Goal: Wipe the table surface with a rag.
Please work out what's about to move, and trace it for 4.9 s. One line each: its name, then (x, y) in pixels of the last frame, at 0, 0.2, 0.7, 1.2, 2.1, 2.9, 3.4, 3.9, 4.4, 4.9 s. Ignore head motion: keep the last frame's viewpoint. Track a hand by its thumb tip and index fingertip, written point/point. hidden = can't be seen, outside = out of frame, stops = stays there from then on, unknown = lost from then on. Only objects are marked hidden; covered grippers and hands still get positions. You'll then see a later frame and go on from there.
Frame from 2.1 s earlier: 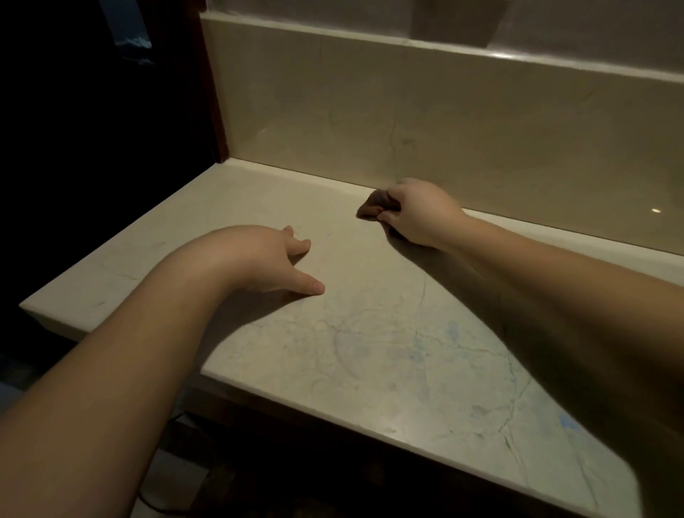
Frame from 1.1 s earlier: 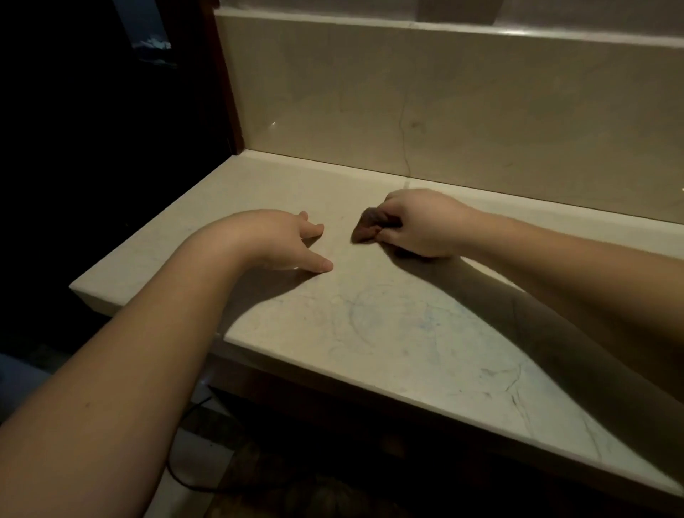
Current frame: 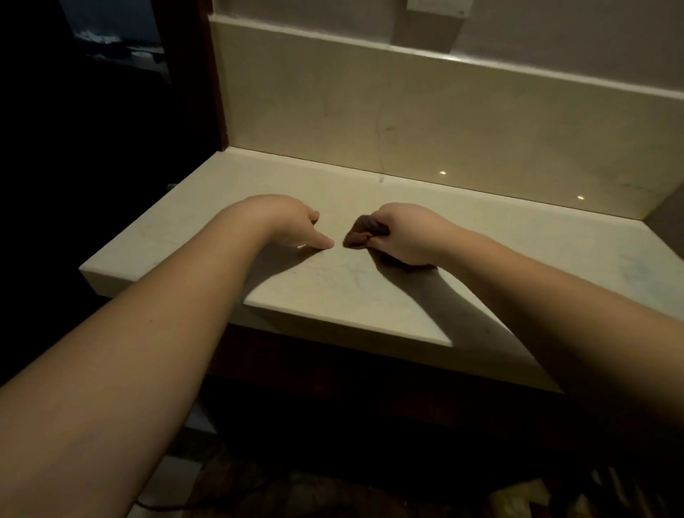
dark brown rag: (363, 231) (382, 297) (365, 293) (346, 287) (419, 293) (410, 224) (404, 184) (416, 174) (422, 177) (431, 182)
left hand: (332, 240)/(314, 210) (332, 239)/(313, 220) (330, 240)/(311, 223) (332, 238)/(312, 219) (333, 239)/(313, 216) (385, 239)/(347, 221) (384, 239)/(351, 208) stops
right hand: (364, 237)/(374, 238) (381, 305)/(385, 303) (369, 300)/(368, 298) (350, 292)/(347, 289) (418, 288)/(412, 285) (416, 222)/(410, 222) (413, 184)/(407, 187) (418, 180)/(419, 175) (425, 176)/(429, 183) (428, 185)/(435, 189)

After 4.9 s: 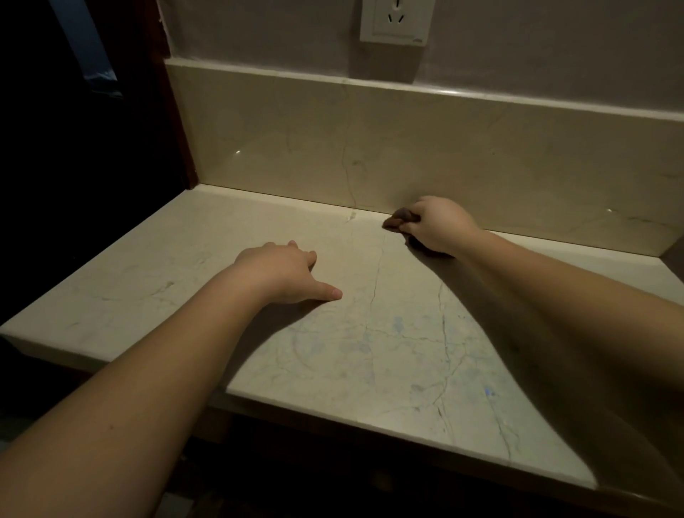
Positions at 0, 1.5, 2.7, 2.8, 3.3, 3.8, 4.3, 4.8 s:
dark brown rag: (403, 219) (391, 269) (376, 311) (382, 357) (358, 348) (440, 353) (467, 248) (474, 239)
left hand: (339, 290)/(311, 256) (341, 290)/(308, 265) (342, 291)/(305, 267) (341, 290)/(304, 268) (343, 293)/(303, 272) (343, 292)/(302, 278) (380, 292)/(361, 266) (400, 308)/(359, 294)
right hand: (399, 223)/(408, 226) (391, 276)/(403, 270) (375, 318)/(383, 312) (381, 365)/(392, 359) (357, 358)/(371, 352) (440, 365)/(442, 361) (466, 255)/(478, 256) (472, 244)/(481, 247)

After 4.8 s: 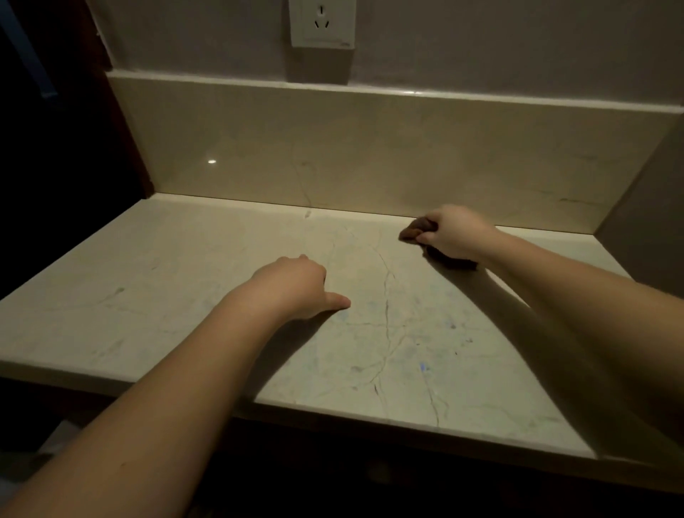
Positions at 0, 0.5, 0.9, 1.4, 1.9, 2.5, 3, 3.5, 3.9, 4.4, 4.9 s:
dark brown rag: (420, 229) (383, 217) (382, 218) (374, 241) (371, 255) (395, 301) (425, 311) (441, 314) (365, 395) (480, 417) (486, 349)
left hand: (347, 298)/(311, 288) (347, 299)/(319, 277) (347, 300)/(320, 276) (344, 294)/(322, 268) (314, 277)/(318, 267) (325, 282)/(317, 270) (325, 282)/(315, 276) (326, 282)/(313, 276) (324, 283)/(313, 276) (323, 283)/(310, 278) (326, 282)/(316, 274)
right hand: (418, 233)/(426, 236) (383, 219)/(392, 221) (381, 220)/(386, 221) (376, 246)/(386, 249) (372, 261)/(388, 262) (398, 308)/(415, 307) (423, 317)/(439, 327) (439, 320)/(454, 325) (365, 406)/(377, 409) (445, 385)/(439, 384) (472, 337)/(471, 318)

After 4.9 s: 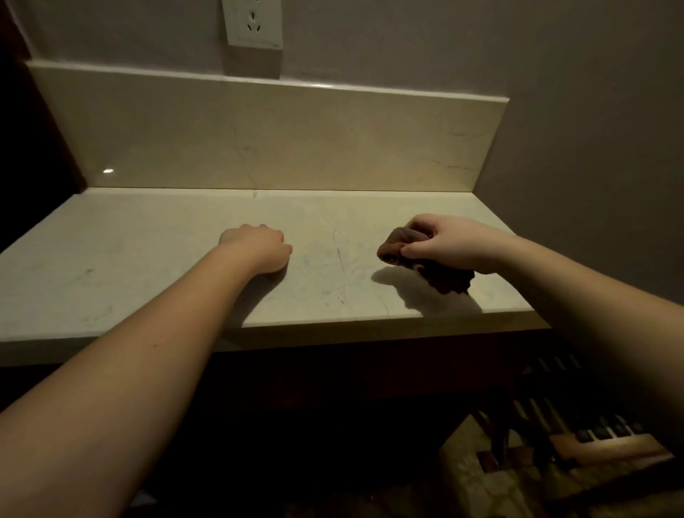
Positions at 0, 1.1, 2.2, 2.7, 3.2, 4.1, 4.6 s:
dark brown rag: (411, 256) (374, 251) (356, 226) (351, 217) (375, 195) (389, 216) (398, 239)
left hand: (287, 240)/(275, 239) (301, 237)/(290, 242) (314, 237)/(304, 247) (318, 242)/(306, 246) (318, 241)/(305, 242) (322, 241)/(311, 233) (319, 239)/(310, 232)
right hand: (401, 248)/(399, 240) (368, 253)/(362, 239) (351, 224)/(352, 223) (347, 214)/(348, 216) (369, 192)/(376, 196) (387, 211)/(379, 213) (398, 241)/(387, 241)

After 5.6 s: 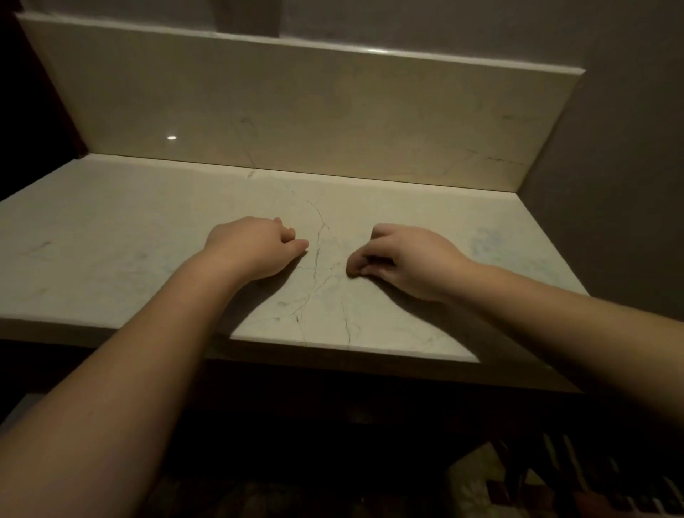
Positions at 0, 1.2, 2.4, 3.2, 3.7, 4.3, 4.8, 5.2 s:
dark brown rag: (367, 264) (372, 254) (320, 305) (377, 290) (439, 250) (461, 274) (410, 200) (432, 193)
left hand: (307, 237)/(293, 233) (308, 276)/(293, 268) (290, 282)/(297, 267) (288, 267)/(295, 270) (324, 257)/(307, 260) (405, 250)/(381, 233) (410, 255)/(375, 247) (411, 255)/(374, 247)
right hand: (358, 263)/(349, 262) (363, 253)/(373, 248) (307, 305)/(320, 296) (367, 290)/(375, 282) (431, 250)/(437, 244) (454, 272)/(447, 276) (411, 197)/(410, 198) (433, 189)/(433, 189)

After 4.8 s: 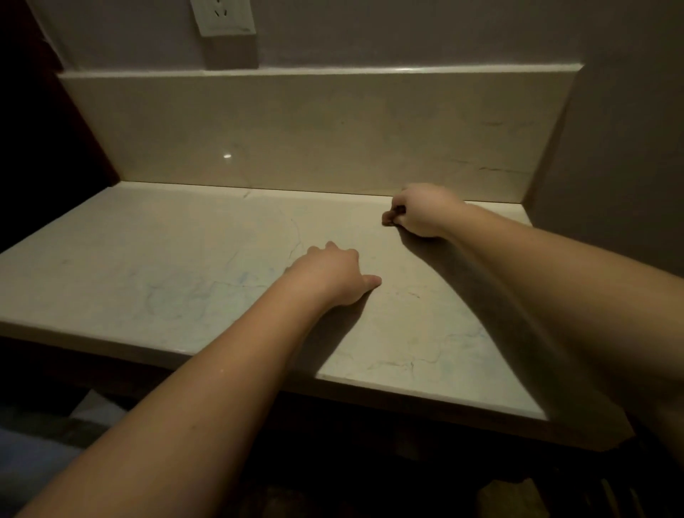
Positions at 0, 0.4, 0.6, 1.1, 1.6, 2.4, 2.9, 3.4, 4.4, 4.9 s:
dark brown rag: (393, 215) (419, 206) (447, 217) (448, 217) (461, 283) (453, 242) (464, 264) (485, 344) (496, 300) (620, 393)
right hand: (393, 212)/(396, 212) (419, 203)/(423, 202) (441, 216)/(446, 213) (444, 216)/(448, 215) (459, 286)/(443, 276) (450, 242)/(449, 236) (461, 263)/(455, 255) (490, 351)/(473, 336) (495, 304)/(488, 293) (618, 377)/(594, 364)

